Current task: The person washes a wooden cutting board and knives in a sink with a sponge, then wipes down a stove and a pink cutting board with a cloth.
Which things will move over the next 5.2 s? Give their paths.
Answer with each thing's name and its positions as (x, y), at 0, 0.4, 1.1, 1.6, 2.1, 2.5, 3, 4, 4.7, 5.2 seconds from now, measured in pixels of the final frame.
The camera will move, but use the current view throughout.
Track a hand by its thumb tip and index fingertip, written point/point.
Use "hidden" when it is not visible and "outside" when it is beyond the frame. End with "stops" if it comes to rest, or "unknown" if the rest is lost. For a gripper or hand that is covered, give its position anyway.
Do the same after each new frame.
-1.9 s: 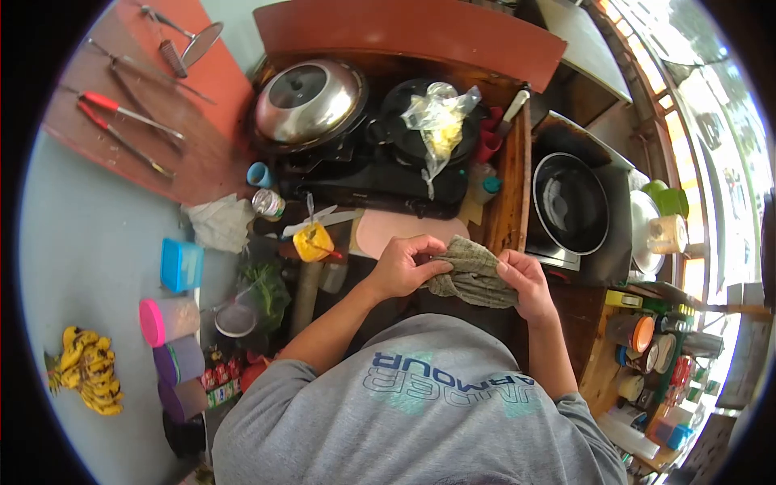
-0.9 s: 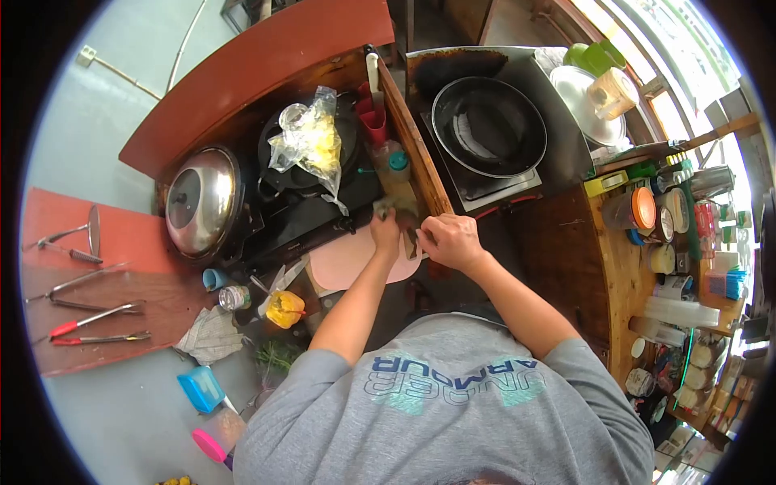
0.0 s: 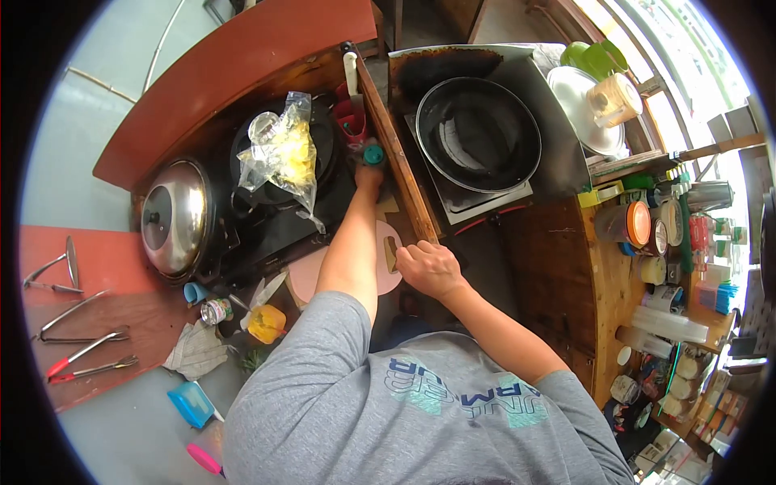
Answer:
gray-green cloth: (363, 159) (383, 190) hidden hidden (395, 213) (305, 289) (188, 311) (210, 270) (251, 241) (261, 232)
left hand: (375, 165)/(364, 154) (387, 194)/(369, 182) (379, 184)/(373, 169) (394, 201)/(389, 198) (398, 223)/(395, 217) (304, 308)/(292, 287) (193, 316)/(185, 314) (224, 269)/(207, 260) (272, 245)/(251, 234) (270, 238)/(252, 228)
right hand: (406, 256)/(411, 261) (407, 256)/(413, 260) (406, 257)/(412, 260) (405, 257)/(412, 261) (402, 259)/(411, 264) (393, 268)/(403, 273) (389, 266)/(397, 271) (389, 259)/(398, 266) (388, 261)/(396, 267) (394, 257)/(403, 266)

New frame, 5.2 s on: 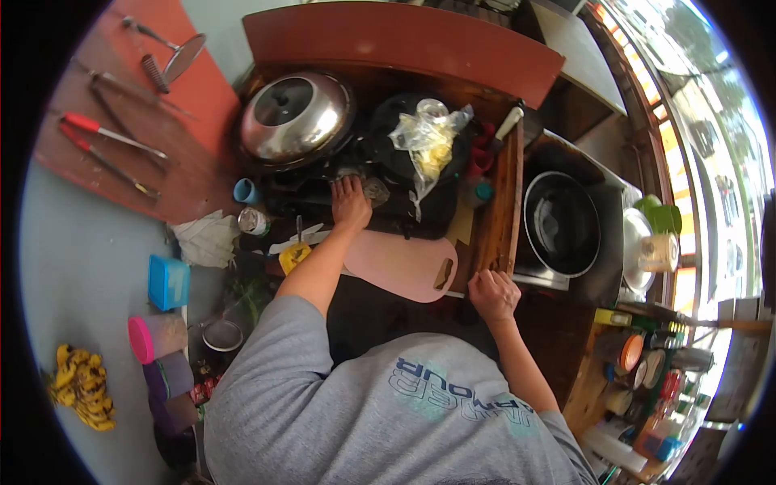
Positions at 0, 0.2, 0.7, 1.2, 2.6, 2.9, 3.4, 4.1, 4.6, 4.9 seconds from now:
gray-green cloth: (364, 184) (398, 195) (455, 260) (366, 319) (367, 296) (349, 269) (310, 246) (383, 240) (388, 219) (398, 200)
pink cutting board: (400, 263) (400, 263) (400, 263) (395, 263) (414, 309) (412, 316) (447, 331) (554, 313) (553, 305) (544, 298)
left hand: (367, 195)/(359, 176) (407, 214)/(402, 198) (439, 266)/(446, 248) (358, 332)/(355, 314) (353, 297)/(356, 289) (332, 278)/(336, 264) (295, 251)/(298, 238) (400, 243)/(396, 234) (391, 224)/(381, 215) (401, 216)/(400, 204)
right hand: (482, 271)/(487, 281) (482, 271)/(487, 281) (464, 283)/(470, 289) (432, 291)/(427, 294) (450, 339)/(438, 322) (453, 344)/(440, 329) (500, 356)/(488, 337) (579, 378)/(580, 346) (577, 374)/(577, 342) (571, 367)/(571, 335)

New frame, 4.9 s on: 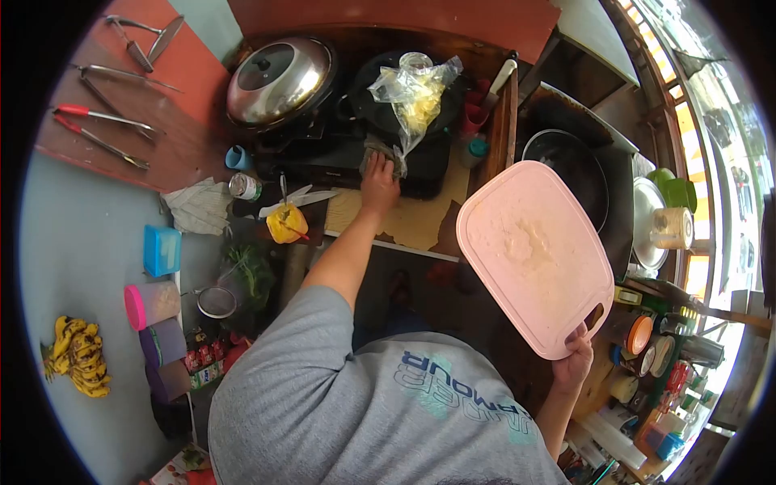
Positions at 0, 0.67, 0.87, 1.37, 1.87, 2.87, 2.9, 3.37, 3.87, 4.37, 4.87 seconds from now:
gray-green cloth: (383, 155) (338, 148) (299, 154) (307, 157) (330, 153) (375, 180) (380, 185) (418, 200) (455, 168) (363, 208) (442, 265)
pink cutting board: (535, 257) (516, 236) (509, 235) (507, 231) (498, 237) (526, 262) (525, 263) (535, 283) (535, 293) (552, 303) (555, 285)
left hand: (387, 172)/(384, 159) (344, 160)/(340, 147) (321, 156)/(300, 154) (320, 161)/(300, 157) (342, 164)/(334, 144) (381, 185)/(373, 177) (389, 190)/(383, 181) (410, 218)/(420, 205) (442, 197)/(452, 187) (369, 225)/(372, 204) (428, 258)/(441, 243)
right hand: (569, 344)/(570, 307) (557, 325)/(557, 286) (552, 323)/(551, 283) (549, 323)/(549, 282) (541, 326)/(541, 284) (553, 355)/(555, 318) (553, 355)/(555, 319) (557, 369)/(563, 334) (554, 380)/(559, 345) (558, 390)/(566, 356) (569, 373)/(576, 340)

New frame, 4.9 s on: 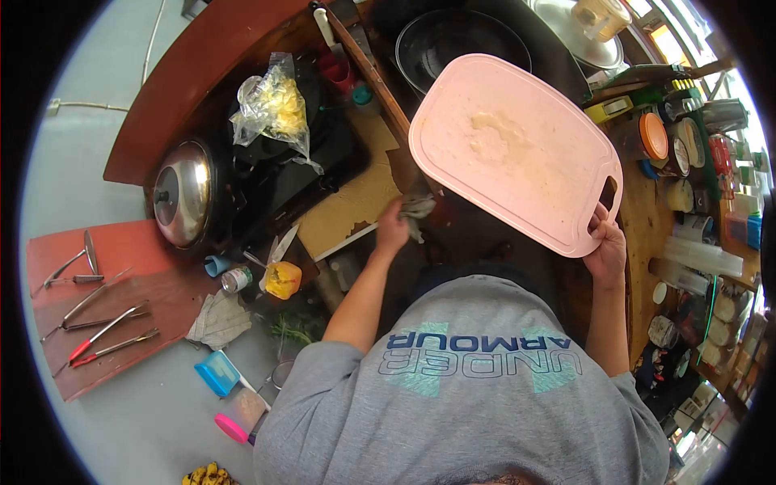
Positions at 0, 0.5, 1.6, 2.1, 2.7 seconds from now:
gray-green cloth: (416, 212) (392, 171) hidden (416, 188) hidden
pink cutting board: (515, 154) (541, 160) (566, 180) (646, 258) (639, 353)
left hand: (399, 216)/(401, 196) (392, 195)/(388, 172) (411, 159)/(413, 146) (425, 205)/(413, 178) (570, 245)/(572, 236)
right hand: (597, 232)/(582, 191) (606, 242)/(597, 204) (605, 272)/(605, 234) (639, 328)/(646, 297) (614, 406)/(625, 390)

